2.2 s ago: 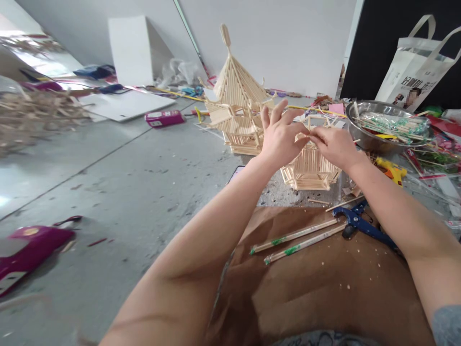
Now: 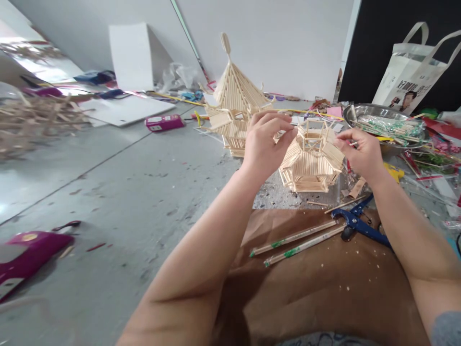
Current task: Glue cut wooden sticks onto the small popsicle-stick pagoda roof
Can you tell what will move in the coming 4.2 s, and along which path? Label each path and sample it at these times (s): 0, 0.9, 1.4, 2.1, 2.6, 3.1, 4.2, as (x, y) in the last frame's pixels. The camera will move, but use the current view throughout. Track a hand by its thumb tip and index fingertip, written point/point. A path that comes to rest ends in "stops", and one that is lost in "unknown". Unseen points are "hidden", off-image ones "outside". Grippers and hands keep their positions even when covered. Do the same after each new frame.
left hand: (294, 130)/(294, 133) (313, 140)/(317, 140) (311, 139)/(311, 148) (313, 136)/(314, 143) (319, 194)/(312, 200) (313, 206)/(312, 204) (289, 182)/(286, 178)
right hand: (336, 141)/(333, 141) (333, 146)/(328, 140) (321, 142)/(316, 141) (324, 141)/(320, 135) (343, 157)/(343, 159) (341, 163)/(339, 155) (327, 176)/(321, 168)

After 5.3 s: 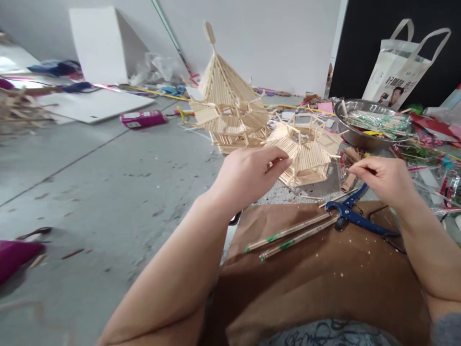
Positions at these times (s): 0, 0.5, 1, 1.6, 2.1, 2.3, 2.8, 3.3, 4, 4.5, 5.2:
bare wooden stick: (337, 198) (337, 198) (337, 198) (337, 198) (329, 194) (332, 168) (316, 130) stops
left hand: (286, 162)/(285, 163) (309, 192)/(306, 199) (311, 198)/(308, 199) (320, 206)/(316, 207) (314, 210)/(309, 205) (307, 197)/(306, 195) (296, 164)/(297, 167) stops
right hand: (352, 168)/(351, 176) (363, 171)/(365, 178) (371, 167)/(369, 166) (341, 196)/(340, 197) (338, 191)/(340, 195) (349, 166)/(346, 170) (331, 133)/(326, 134) (328, 133)/(323, 134) (323, 132)/(324, 133) stops

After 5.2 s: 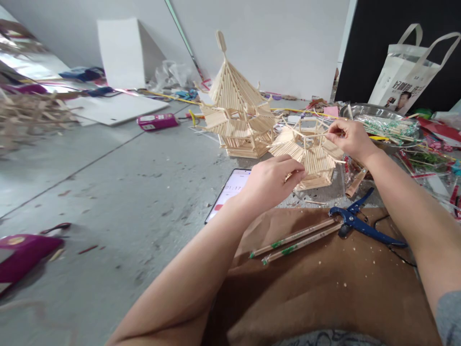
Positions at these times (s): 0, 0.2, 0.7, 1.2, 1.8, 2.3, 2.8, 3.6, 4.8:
blue ratchet cutter: (354, 219) (354, 219) (354, 219) (354, 219) (350, 212) (353, 200) (353, 203) (350, 191) (340, 199)
bare wooden stick: (319, 135) (323, 156) (334, 199) (346, 174) (347, 173) (337, 165) (339, 163) (342, 160) (354, 180)
left hand: (301, 172)/(301, 174) (312, 175)/(313, 169) (330, 205)/(328, 203) (322, 192)/(321, 199) (323, 189)/(322, 199) (328, 187)/(327, 198) unknown
right hand: (327, 137)/(329, 137) (332, 157)/(335, 159) (340, 200)/(342, 201) (362, 192)/(365, 194) (360, 220)/(353, 216) (358, 220)/(352, 208) (342, 230)/(328, 213) (349, 208)/(343, 191) (345, 215)/(338, 202)

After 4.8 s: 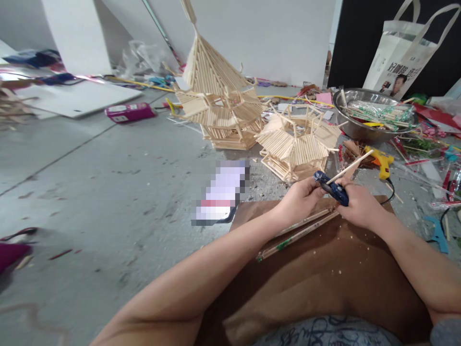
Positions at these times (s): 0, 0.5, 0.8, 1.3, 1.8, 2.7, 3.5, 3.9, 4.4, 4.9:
bare wooden stick: (347, 168) (348, 168) (348, 167) (348, 168) (349, 169) (351, 168) (354, 169) stops
left hand: (328, 188)/(333, 193) (327, 190)/(329, 193) (322, 189)/(324, 194) (332, 188)/(324, 196) (330, 189)/(323, 198) (327, 187)/(324, 195) (329, 189)/(324, 196) (329, 188)/(323, 197) (331, 192)/(326, 202) (332, 189)/(327, 201)

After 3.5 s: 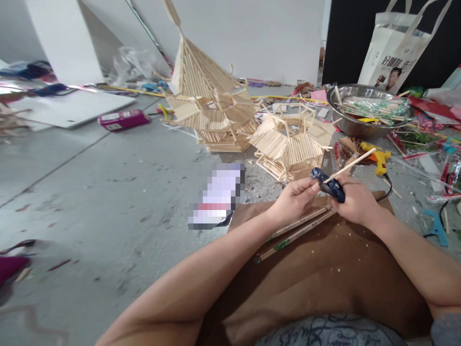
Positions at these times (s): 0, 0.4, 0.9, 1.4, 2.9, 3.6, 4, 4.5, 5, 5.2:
bare wooden stick: (348, 166) (347, 167) (351, 168) (349, 168) (343, 172) (326, 190) (323, 194) (323, 194) (328, 197) (326, 192)
left hand: (322, 188)/(320, 195) (323, 187)/(319, 196) (324, 191)/(321, 201) (326, 188)/(322, 200) (319, 186)/(319, 196) (322, 192)/(318, 200) (320, 195)/(312, 201) (319, 195)/(312, 200) (326, 198)/(314, 211) (327, 194)/(317, 207)
right hand: (332, 197)/(328, 185) (332, 197)/(328, 186) (332, 198)/(329, 187) (334, 199)/(333, 190) (331, 198)/(336, 179) (330, 190)/(331, 191) (329, 192)/(331, 198) (329, 193)/(331, 200) (330, 196)/(328, 203) (329, 189)/(327, 194)

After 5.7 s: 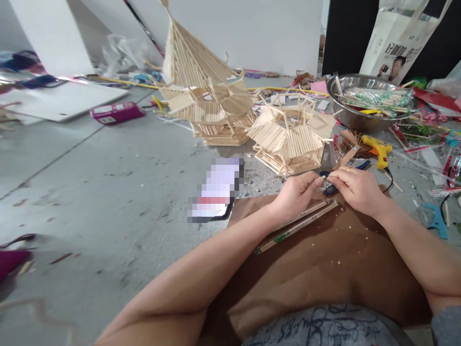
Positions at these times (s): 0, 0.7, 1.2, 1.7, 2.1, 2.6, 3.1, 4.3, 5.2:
blue ratchet cutter: (328, 183) (344, 183) (346, 171) (353, 145) (357, 152) (344, 186) (342, 190) (342, 192) (364, 176)
bare wooden stick: (323, 179) (318, 172) (310, 164) (322, 177) (333, 189) (325, 181) (320, 189) (320, 189) (317, 177)
left hand: (321, 178)/(317, 190) (318, 177)/(319, 180) (312, 169)/(312, 179) (324, 182)/(323, 191) (333, 191)/(328, 201) (323, 185)/(324, 190) (323, 191)/(328, 191) (322, 191)/(327, 194) (330, 183)/(322, 187)
right hand: (330, 179)/(328, 183) (349, 183)/(358, 184) (357, 184)/(365, 184) (355, 169)/(358, 172) (355, 167)/(333, 166) (352, 200)/(348, 179) (351, 204)/(346, 183) (351, 207)/(348, 190) (353, 195)/(354, 191)

